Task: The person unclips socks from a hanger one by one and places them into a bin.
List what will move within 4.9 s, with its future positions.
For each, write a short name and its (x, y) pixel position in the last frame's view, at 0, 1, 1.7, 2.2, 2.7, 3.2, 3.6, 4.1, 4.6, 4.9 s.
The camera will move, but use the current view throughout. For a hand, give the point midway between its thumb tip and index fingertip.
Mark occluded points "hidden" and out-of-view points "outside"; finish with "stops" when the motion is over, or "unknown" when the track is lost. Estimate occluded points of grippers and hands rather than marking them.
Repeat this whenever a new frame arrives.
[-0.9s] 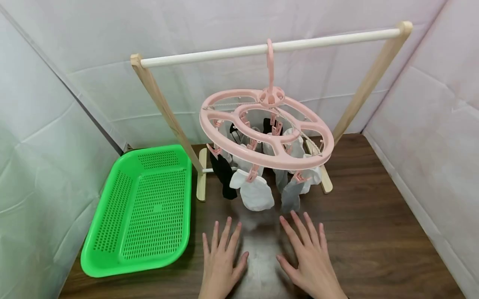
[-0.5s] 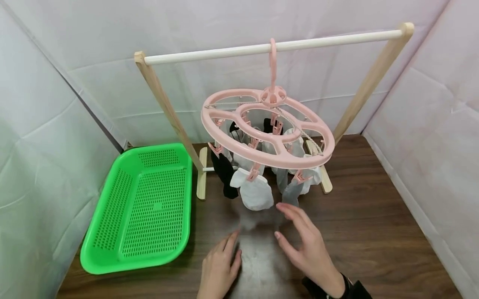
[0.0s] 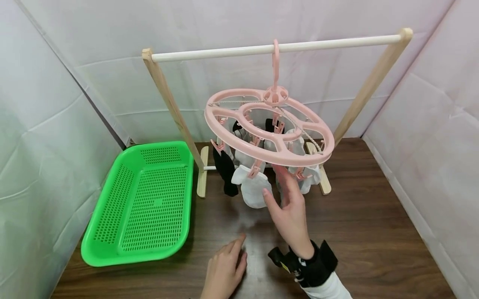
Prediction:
white sock: (253, 188) (253, 188) (249, 198) (247, 200) (245, 207) (234, 216) (226, 221) (220, 223) (203, 213) (195, 211)
left hand: (248, 240) (234, 219) (241, 186) (245, 198) (245, 209) (235, 217) (227, 220) (223, 222) (207, 215) (199, 214)
right hand: (269, 176) (253, 167) (251, 167) (258, 166) (257, 163) (258, 164) (257, 170) (252, 191) (252, 205) (250, 211)

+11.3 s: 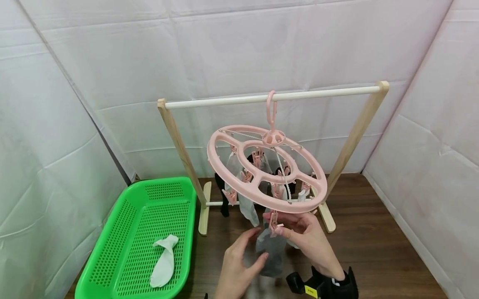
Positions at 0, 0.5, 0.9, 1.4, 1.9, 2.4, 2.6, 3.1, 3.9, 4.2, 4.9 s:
gray sock: (271, 252) (268, 250) (268, 252) (257, 261) (242, 260) (237, 260) (231, 259) (191, 256) (147, 248) (148, 249) (161, 257)
left hand: (266, 236) (265, 239) (264, 243) (254, 249) (241, 250) (235, 249) (230, 248) (187, 244) (134, 242) (132, 240) (147, 240)

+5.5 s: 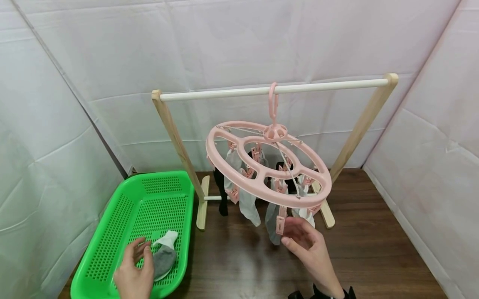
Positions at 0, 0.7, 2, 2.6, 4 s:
white sock: (304, 215) (304, 215) (304, 215) (289, 233) (263, 238)
left hand: (152, 238) (157, 242) (189, 241) (211, 243) (257, 244)
right hand: (284, 225) (309, 227) (307, 204) (300, 205) (277, 220)

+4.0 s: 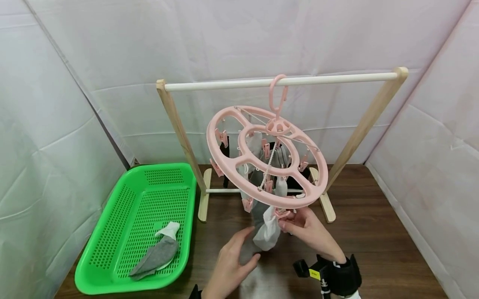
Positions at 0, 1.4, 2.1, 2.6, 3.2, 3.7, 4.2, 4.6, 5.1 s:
white sock: (267, 231) (263, 248) (261, 248) (260, 248) (256, 252) (243, 250) (210, 239) (186, 238) (165, 239)
left hand: (259, 237) (261, 240) (256, 242) (255, 243) (253, 248) (240, 246) (208, 232) (183, 232) (160, 232)

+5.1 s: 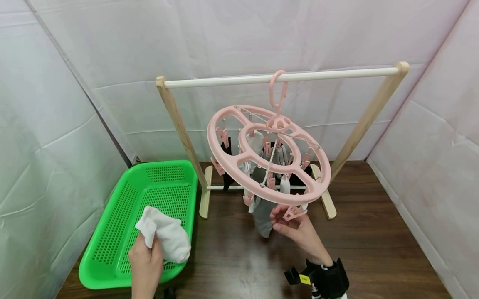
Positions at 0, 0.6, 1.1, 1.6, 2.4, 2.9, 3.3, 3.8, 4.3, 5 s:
white sock: (165, 234) (152, 230) (158, 236) (169, 235) stops
left hand: (161, 228) (148, 225) (148, 223) (146, 221) (160, 221) (173, 224) (177, 225) (182, 226) (185, 228) (204, 226)
right hand: (275, 217) (275, 228) (275, 230) (276, 230) (274, 223) (267, 212) (271, 202) (270, 189) (263, 182) (257, 169)

